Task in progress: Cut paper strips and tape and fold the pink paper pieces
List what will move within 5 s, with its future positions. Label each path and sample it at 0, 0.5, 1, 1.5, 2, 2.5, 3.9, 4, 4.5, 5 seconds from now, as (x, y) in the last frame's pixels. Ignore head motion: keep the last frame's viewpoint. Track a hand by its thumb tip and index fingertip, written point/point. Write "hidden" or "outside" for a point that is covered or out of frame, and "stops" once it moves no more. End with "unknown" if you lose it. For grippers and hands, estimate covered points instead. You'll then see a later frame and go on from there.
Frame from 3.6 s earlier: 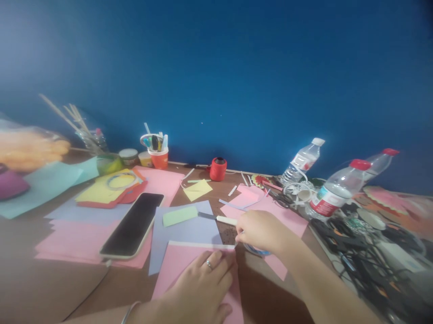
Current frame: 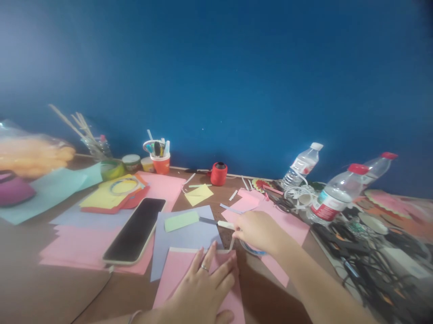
thin roll of white tape: (254, 248) (251, 245) (248, 242) (245, 239) (244, 238) (243, 237) hidden hidden hidden hidden

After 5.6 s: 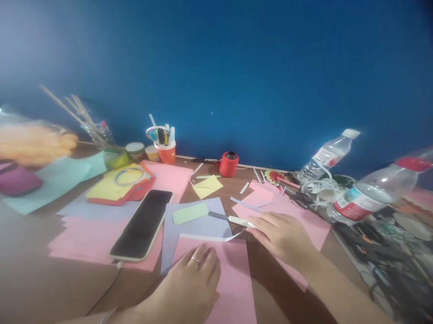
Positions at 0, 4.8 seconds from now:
right hand: (254, 226)/(248, 220) (266, 244)/(258, 248)

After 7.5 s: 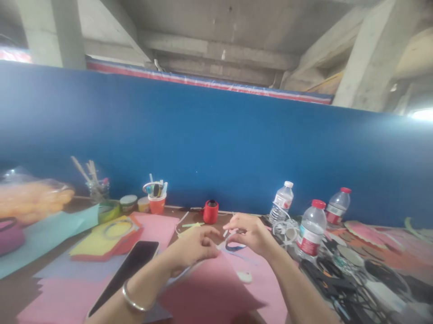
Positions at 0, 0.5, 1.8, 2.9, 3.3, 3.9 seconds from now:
pink paper sheet with taped edge: (210, 290) (193, 299) (227, 290) outside outside outside
thin roll of white tape: (235, 243) (233, 265) (219, 260) stops
black-handled scissors: hidden hidden (267, 236) (223, 273) (220, 266) (223, 263)
left hand: (219, 254)/(222, 245) (213, 265)/(222, 257) (216, 258)/(224, 233) (210, 300)/(208, 274) (202, 283)/(209, 272) (210, 289)/(210, 275)
right hand: (227, 241)/(224, 232) (229, 270)/(219, 245) (269, 239)/(271, 235) (222, 294)/(225, 291) (220, 294)/(222, 289) (223, 287)/(230, 283)

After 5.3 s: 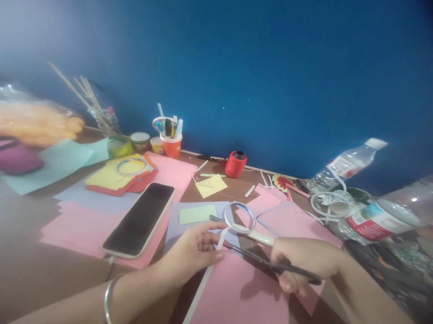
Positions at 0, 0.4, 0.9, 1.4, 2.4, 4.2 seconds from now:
pink paper sheet with taped edge: (238, 297) (236, 298) (224, 296) (200, 293) (188, 296) (187, 302)
black-handled scissors: (265, 263) (262, 266) (252, 264) (243, 256) stops
left hand: (228, 255)/(227, 228) (229, 257)/(227, 229) (226, 252)/(226, 225) (223, 237)/(224, 220) stops
right hand: (275, 290)/(289, 298) (271, 295)/(277, 298) (253, 291)/(257, 295) (244, 281)/(241, 283) (235, 277)/(251, 283) (232, 273)/(239, 283)

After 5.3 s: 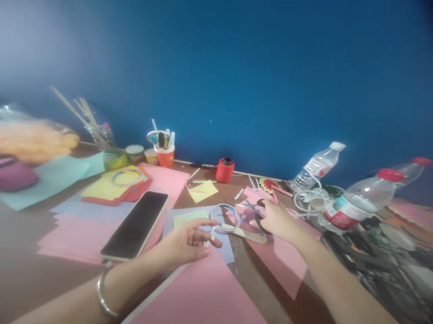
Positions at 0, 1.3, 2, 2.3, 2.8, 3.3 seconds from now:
pink paper sheet with taped edge: (196, 295) (218, 278) (206, 257) (219, 273) (227, 282) (231, 293)
thin roll of white tape: (225, 218) (249, 225) (267, 234) (283, 244) (289, 284) (274, 284)
black-handled scissors: (254, 212) (282, 251) stops
left hand: (213, 251)/(218, 224) (202, 227)/(202, 212) (176, 230)/(172, 218) (180, 272)/(172, 272) (206, 273)/(214, 252) outside
right hand: (255, 220)/(258, 209) (277, 185)/(275, 190) (295, 179)/(292, 188) (313, 179)/(311, 187) (300, 196)/(297, 200) (268, 218)/(273, 222)

